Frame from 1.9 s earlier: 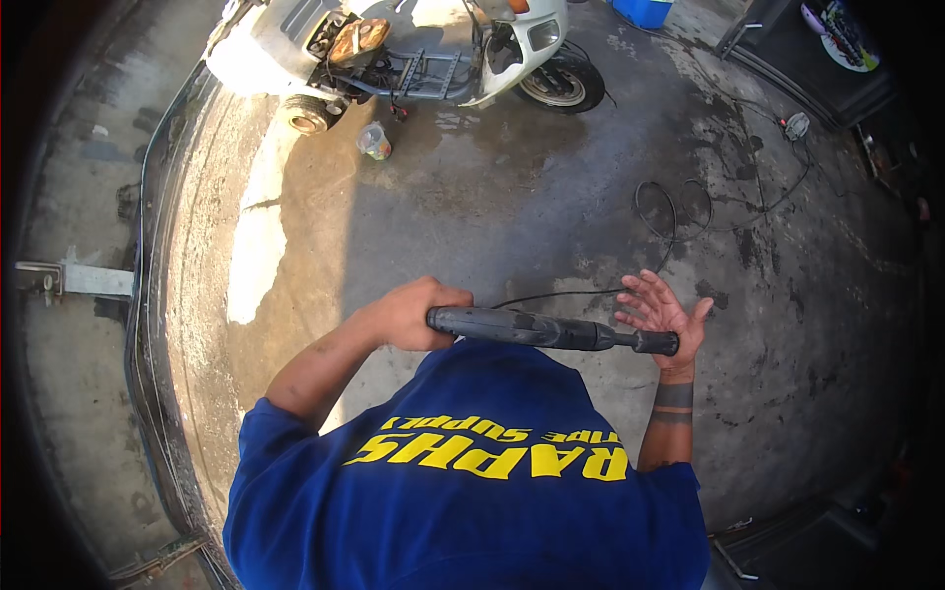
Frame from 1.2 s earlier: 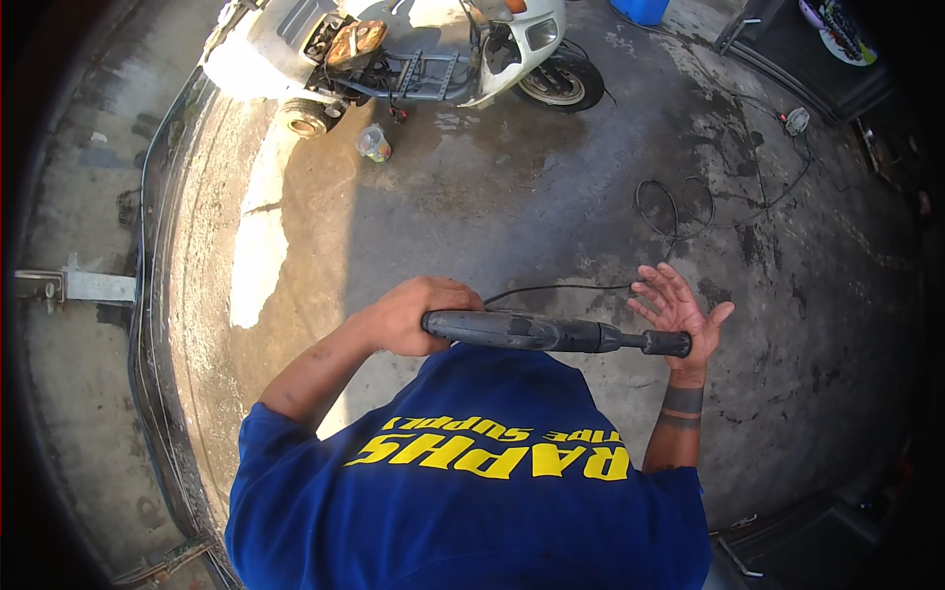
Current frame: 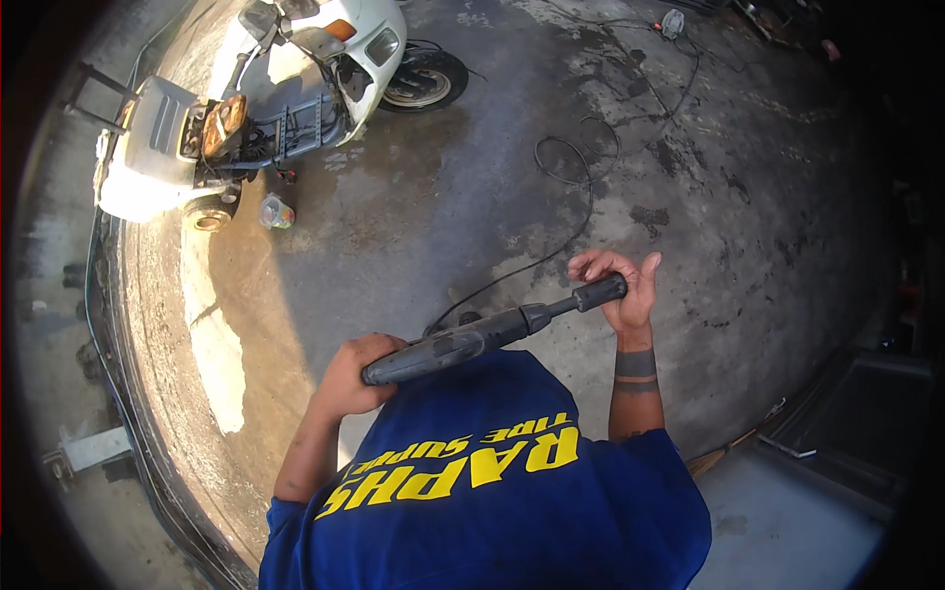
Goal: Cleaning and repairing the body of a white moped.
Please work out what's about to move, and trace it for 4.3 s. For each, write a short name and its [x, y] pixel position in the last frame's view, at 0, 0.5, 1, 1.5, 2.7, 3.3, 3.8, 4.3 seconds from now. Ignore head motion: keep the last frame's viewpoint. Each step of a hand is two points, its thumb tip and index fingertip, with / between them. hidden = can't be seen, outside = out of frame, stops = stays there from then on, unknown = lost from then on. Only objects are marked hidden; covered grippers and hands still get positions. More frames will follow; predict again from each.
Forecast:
black pressure washer spray gun: [487, 333] [502, 324] [502, 286] [504, 166] [575, 33] [539, 28] [521, 17] [507, 15]
left hand: [395, 386]/[410, 356] [401, 374]/[409, 358] [403, 330]/[416, 305] [402, 188]/[418, 172] outside outside outside outside
right hand: [667, 256]/[595, 274] [679, 261]/[596, 247] [683, 231]/[603, 197] [669, 137]/[602, 112] [636, 69]/[632, 65] [592, 59]/[589, 58] [568, 37]/[565, 36] [544, 31]/[540, 30]

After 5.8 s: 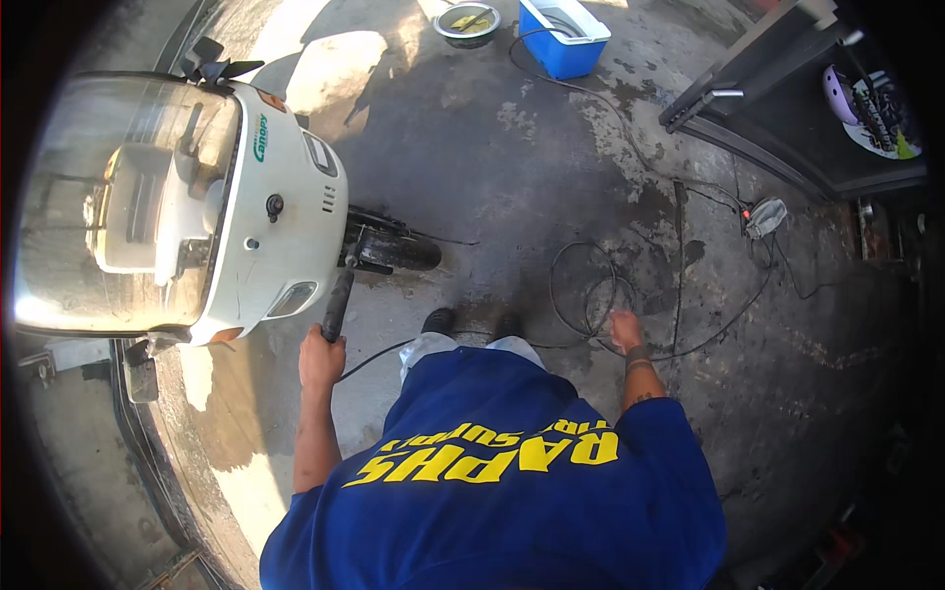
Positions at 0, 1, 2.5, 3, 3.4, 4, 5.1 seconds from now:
black pressure washer spray gun: [341, 294] [526, 151] [605, 176] [625, 188] [626, 193] [630, 191] [632, 198]
left hand: [340, 341]/[325, 339] [518, 175]/[506, 171] [606, 198]/[602, 193] [626, 209]/[623, 203] [626, 212]/[622, 207] [630, 210]/[624, 203] [634, 223]/[628, 213]
right hand: [610, 312]/[608, 320] [722, 296]/[724, 302] [768, 221]/[773, 231] [768, 224]/[775, 234] stops

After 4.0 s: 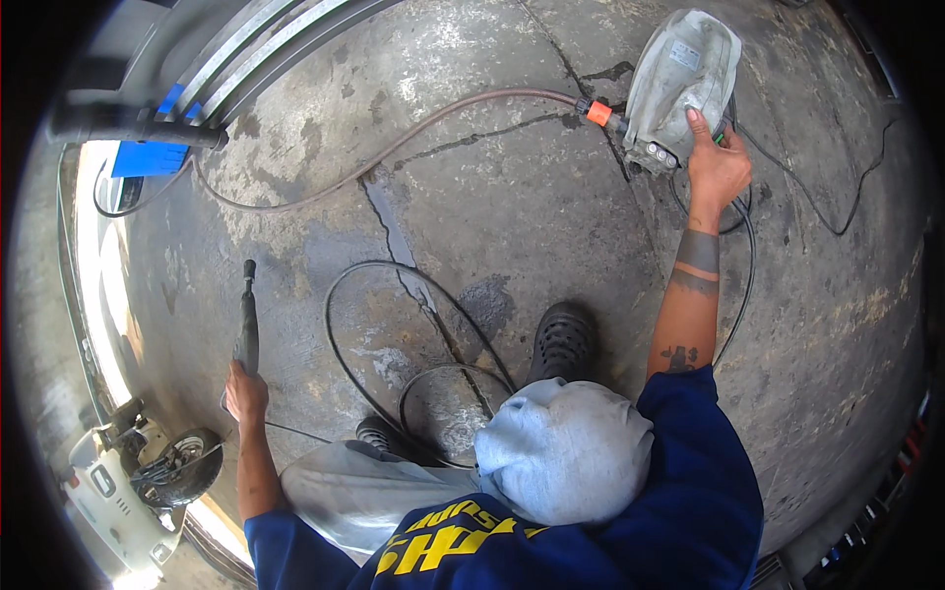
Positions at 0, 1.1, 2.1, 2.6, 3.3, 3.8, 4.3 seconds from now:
black pressure washer spray gun: [248, 322] [266, 322] [266, 324] [266, 323] [273, 320] stops
left hand: [249, 377]/[239, 367] [280, 381]/[261, 372] [281, 384]/[259, 370] [282, 381]/[262, 370] [294, 383]/[271, 369] stops
right hand: [685, 111]/[719, 130] [686, 130]/[718, 145] [694, 179]/[709, 156] [698, 168]/[698, 164] [689, 167]/[692, 153] [697, 172]/[702, 174] [696, 167]/[716, 149]

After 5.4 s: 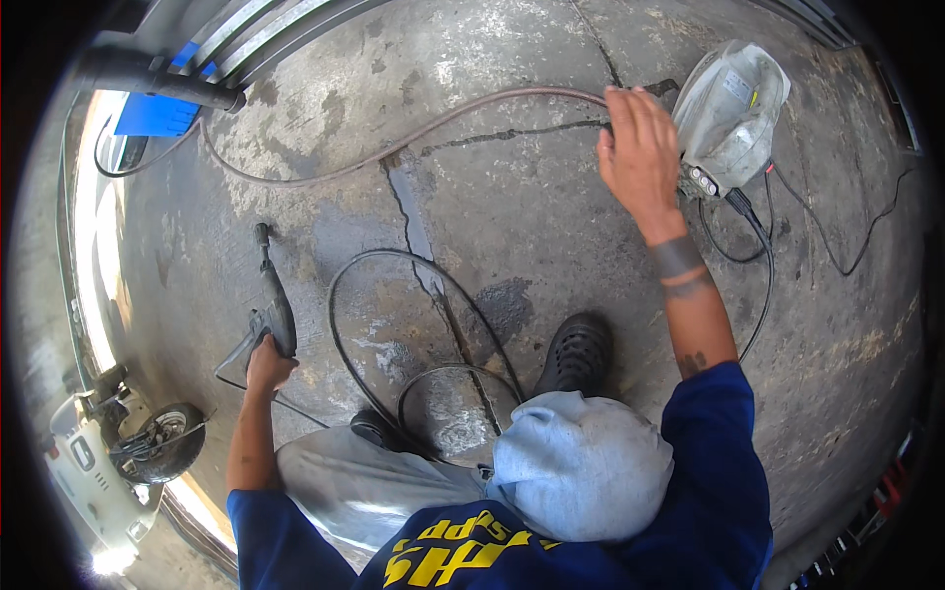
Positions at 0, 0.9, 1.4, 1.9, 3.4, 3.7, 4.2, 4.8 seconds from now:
black pressure washer spray gun: [275, 295] [274, 305] [276, 307] [273, 305] [198, 327] [205, 322] [203, 325] [195, 332]
left hand: [293, 368]/[272, 349] [286, 378]/[268, 355] [290, 379]/[272, 358] [283, 378]/[267, 357] [231, 375]/[215, 368] stops
right hand: [610, 134]/[620, 89] [641, 126]/[644, 121] [633, 125]/[643, 120] [607, 156]/[625, 126] [712, 122]/[772, 145] [717, 127]/[771, 140] stops

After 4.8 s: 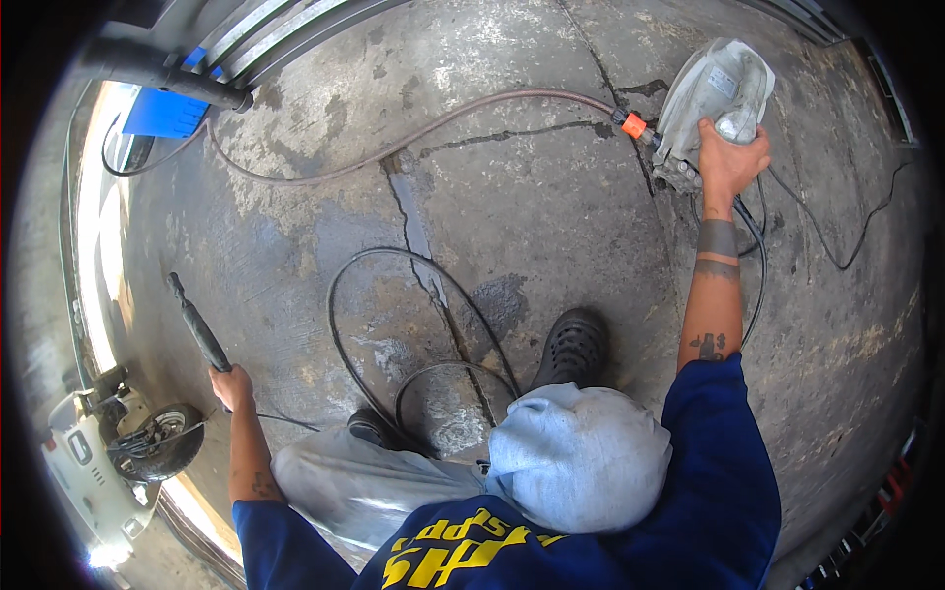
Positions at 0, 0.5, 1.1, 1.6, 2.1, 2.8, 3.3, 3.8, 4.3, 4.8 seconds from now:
black pressure washer spray gun: [198, 324] [197, 324] [196, 325] [205, 318] [207, 319] [211, 320] stops

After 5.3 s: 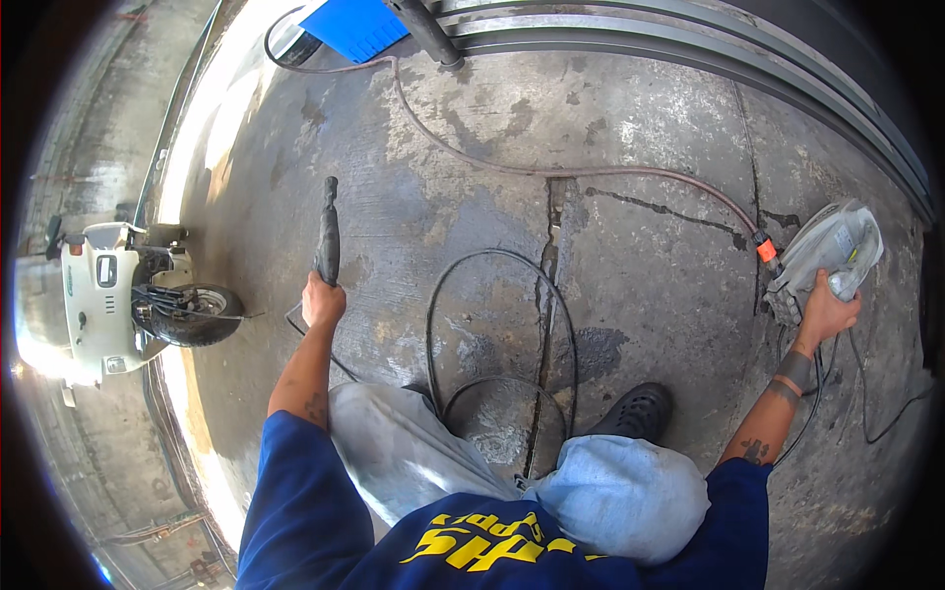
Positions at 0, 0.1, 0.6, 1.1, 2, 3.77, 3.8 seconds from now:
black pressure washer spray gun: [328, 236] [329, 236] [320, 244] [310, 254] [288, 273] [297, 276] [297, 276]
brown water hose with orange connector: [545, 173] [545, 173] [545, 173] [545, 173] [543, 174] [568, 84] [568, 84]
left hand: [331, 287]/[322, 281] [331, 287]/[322, 281] [318, 297]/[311, 288] [305, 310]/[298, 304] [290, 329]/[278, 314] stops
right hand: [823, 271]/[857, 292] [822, 271]/[856, 292] [766, 234]/[797, 220] [593, 201]/[593, 170] [636, 194]/[639, 169] [688, 133]/[700, 137] [688, 133]/[700, 137]

